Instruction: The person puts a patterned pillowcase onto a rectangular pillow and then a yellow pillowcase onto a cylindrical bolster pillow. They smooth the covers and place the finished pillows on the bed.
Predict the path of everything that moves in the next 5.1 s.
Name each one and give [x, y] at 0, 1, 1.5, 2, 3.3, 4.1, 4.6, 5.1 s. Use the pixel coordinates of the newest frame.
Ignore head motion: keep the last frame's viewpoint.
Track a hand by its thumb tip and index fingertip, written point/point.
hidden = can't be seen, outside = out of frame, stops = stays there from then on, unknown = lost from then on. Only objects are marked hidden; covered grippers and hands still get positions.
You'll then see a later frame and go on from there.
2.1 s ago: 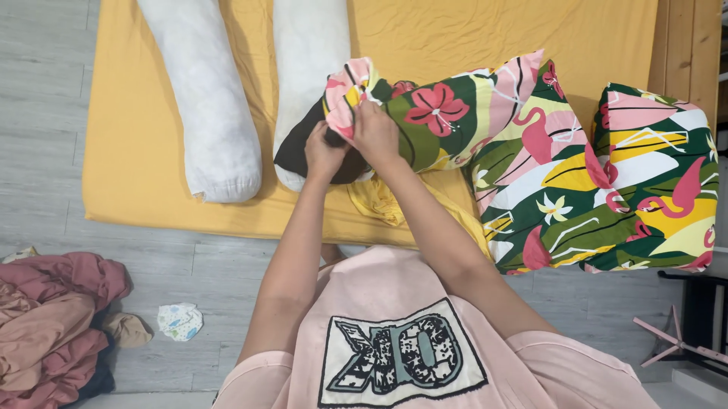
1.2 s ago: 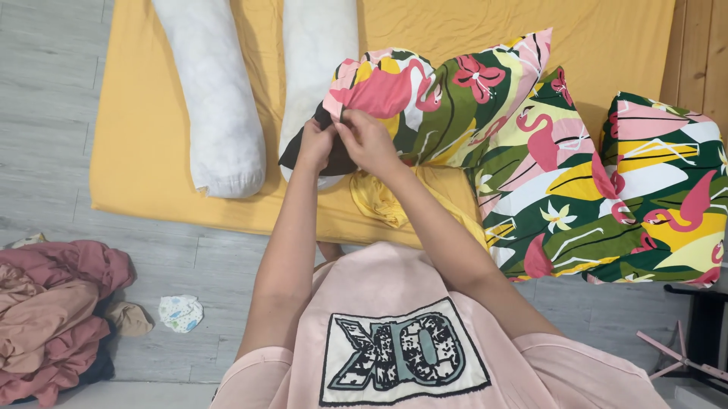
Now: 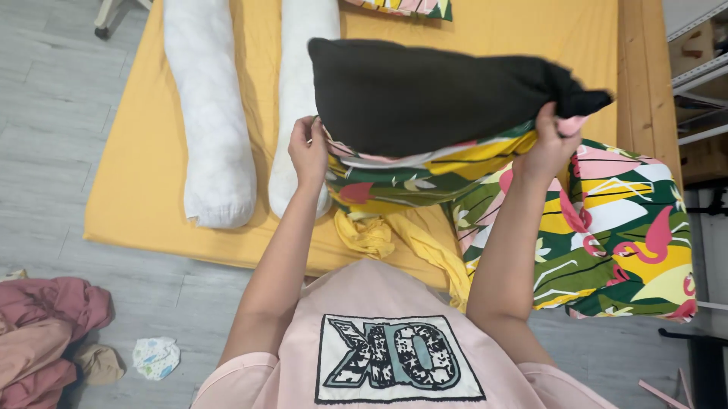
black pillow: [432, 97] [488, 134] [483, 127] [486, 140] [444, 151] [461, 147] [461, 123] [434, 98]
flamingo patterned pillowcase: [421, 176] [414, 189] [402, 174] [394, 180] [377, 192] [389, 192] [392, 121] [381, 110]
left hand: [316, 126]/[318, 126] [348, 143]/[347, 136] [350, 69]/[346, 65] [344, 58]/[346, 52] [327, 101]/[320, 83] [351, 97]/[347, 99] [382, 110]/[379, 106] [349, 116]/[343, 108]
right hand: [546, 107]/[558, 96] [427, 132]/[463, 102] [420, 147]/[432, 116] [436, 160]/[448, 144] [415, 198]/[404, 185] [429, 183]/[429, 161] [371, 152]/[381, 128] [372, 157]/[373, 133]

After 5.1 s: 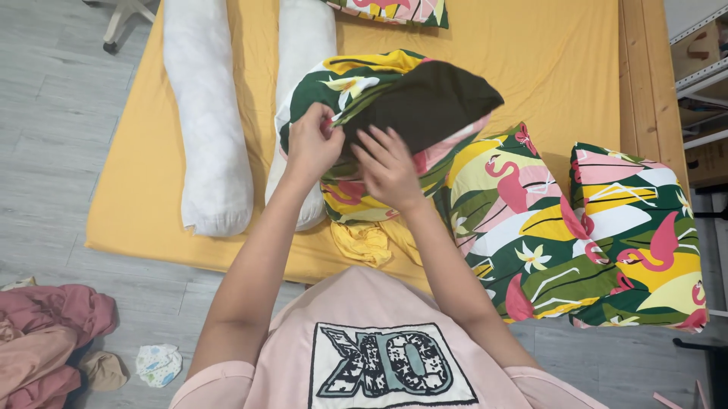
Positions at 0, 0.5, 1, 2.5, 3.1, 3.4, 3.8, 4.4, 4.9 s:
black pillow: [421, 108] [400, 122] [393, 162] [358, 187] [339, 151] [353, 150] [361, 157] [392, 156] hidden
flamingo patterned pillowcase: [370, 119] [360, 131] [347, 152] [354, 147] [359, 127] [370, 130] [383, 136] [402, 135] [403, 138]
left hand: [338, 125]/[332, 117] [337, 141]/[339, 130] [383, 112]/[388, 101] [429, 198]/[441, 180] [438, 165]/[429, 139] [395, 179]/[398, 168] [303, 129]/[320, 127] [338, 127]/[349, 127] [320, 142]/[335, 142]
right hand: [363, 165]/[362, 142] [437, 139]/[452, 117] [434, 191]/[427, 172] [454, 141]/[452, 131] [445, 164]/[448, 158] [454, 170]/[457, 164] [443, 181]/[457, 177] [468, 169]/[470, 164] [457, 177]/[467, 163]

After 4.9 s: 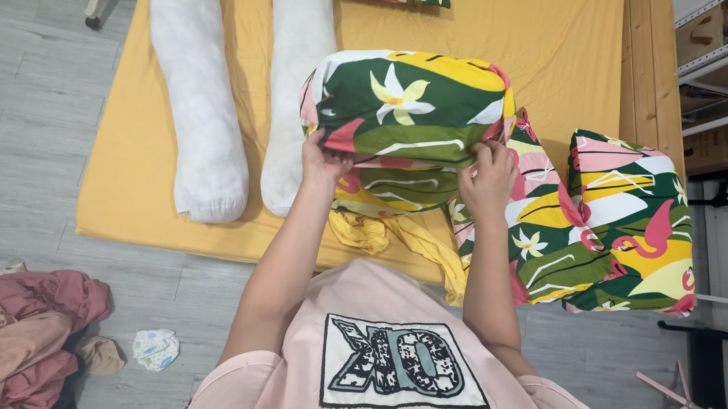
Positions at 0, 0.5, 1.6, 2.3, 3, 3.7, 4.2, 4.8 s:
flamingo patterned pillowcase: [407, 123] [408, 133] [429, 139] [440, 159] [427, 160] [478, 127] [428, 162] [401, 177]
left hand: [321, 127]/[336, 126] [342, 149]/[349, 164] [364, 189]/[369, 181] [303, 163]/[290, 138] [307, 124]/[307, 106] [313, 118]/[319, 115] [357, 158]/[348, 146] [328, 196]/[326, 203]
right hand: [463, 164]/[474, 149] [453, 175]/[467, 156] [531, 125]/[548, 100] [587, 154]/[578, 138] [413, 167]/[435, 107] [663, 144]/[642, 131] [494, 192]/[520, 192] [434, 235]/[426, 251]

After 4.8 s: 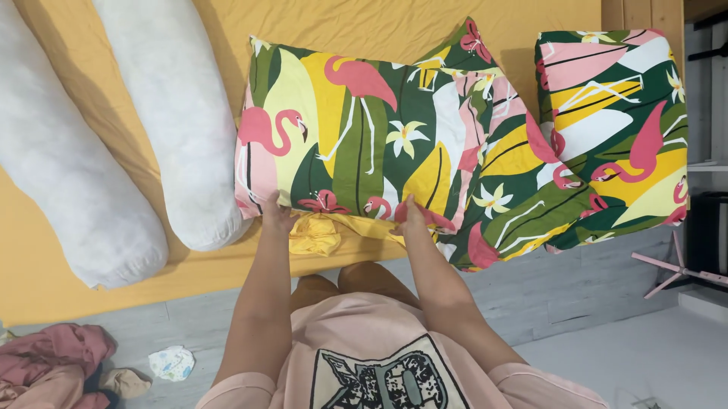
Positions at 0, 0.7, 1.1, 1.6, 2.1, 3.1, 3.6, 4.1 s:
flamingo patterned pillowcase: [358, 134] [408, 123] [563, 135] [514, 157] [495, 152] [459, 124] [428, 118] [442, 86]
flamingo patterned pillow: [518, 176] [518, 176] [518, 176] [518, 176] [518, 176] [450, 198] [428, 211] [369, 154]
left hand: [279, 186]/[283, 189] [309, 126]/[327, 119] [441, 103]/[453, 97] [444, 148]/[430, 152] [426, 157]/[405, 170] [379, 104]/[388, 107] [370, 153]/[388, 155] [417, 119]/[384, 106]
right hand: [412, 191]/[408, 207] [469, 154]/[465, 147] [603, 233]/[600, 200] [512, 251]/[507, 272] [522, 244]/[527, 249] [562, 189]/[549, 175] [521, 142]/[504, 134] [547, 106]/[523, 92]

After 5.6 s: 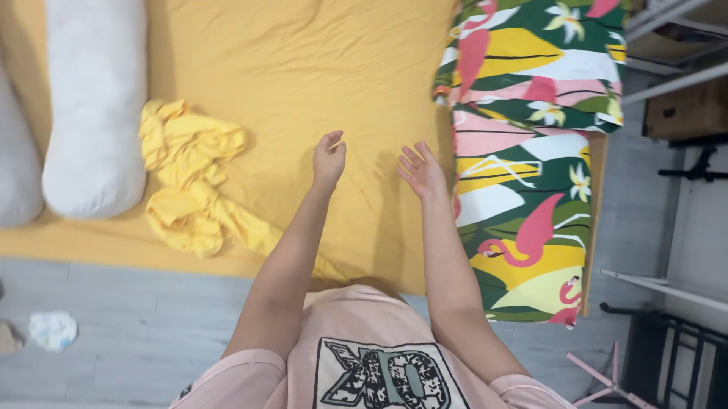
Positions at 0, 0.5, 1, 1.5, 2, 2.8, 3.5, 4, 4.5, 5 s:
yellow bolster cover: [184, 222] [184, 222] [201, 194] [179, 162] [155, 140] [213, 158] [134, 156] [72, 196] [93, 135] [47, 121]
yellow bolster cover: [193, 150] [193, 150] [223, 135] [212, 111] [233, 28] [232, 43] stops
left hand: [342, 143]/[341, 133] [226, 188]/[220, 181] [227, 206]/[216, 198] [188, 170]/[179, 162] [165, 156]/[153, 135] [250, 142]/[234, 140] [163, 127]/[177, 110] [113, 136]/[152, 116] [42, 117]/[75, 86] outside/[34, 68]
right hand: [423, 144]/[415, 144] [293, 169]/[299, 167] [281, 230]/[285, 219] [295, 133]/[308, 134] [305, 73]/[330, 25] [286, 79]/[277, 77] [217, 50]/[203, 58] [169, 69]/[163, 75] [243, 28]/[259, 41] [207, 42]/[192, 39]

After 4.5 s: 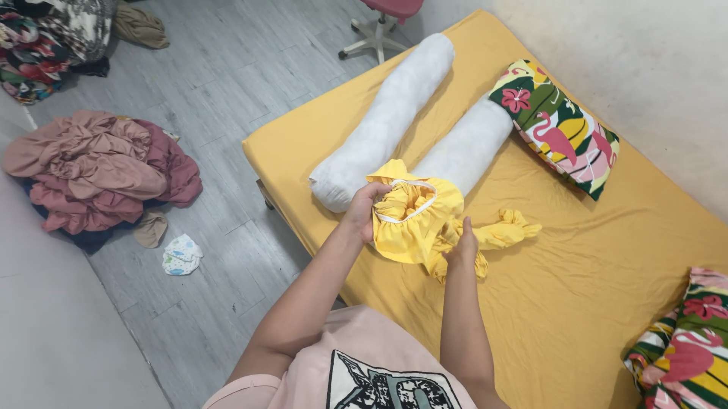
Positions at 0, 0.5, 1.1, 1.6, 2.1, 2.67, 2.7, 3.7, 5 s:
yellow bolster cover: [412, 216] [408, 202] [410, 181] [393, 176] [401, 117] [374, 141] [375, 142] [360, 125] [340, 149]
left hand: [387, 186]/[408, 187] [391, 174]/[412, 174] [387, 142]/[381, 148] [392, 157]/[400, 160] [389, 134]/[389, 125] [404, 151]/[399, 136] [406, 151]/[401, 134] [350, 111]/[350, 103] [334, 160]/[335, 154]
right hand: [468, 216]/[458, 222] [443, 205]/[433, 195] [450, 185]/[451, 159] [437, 154]/[416, 161] [426, 119]/[432, 101] [399, 176]/[397, 169] [399, 179]/[397, 170] [383, 180]/[381, 145] [347, 253]/[357, 271]

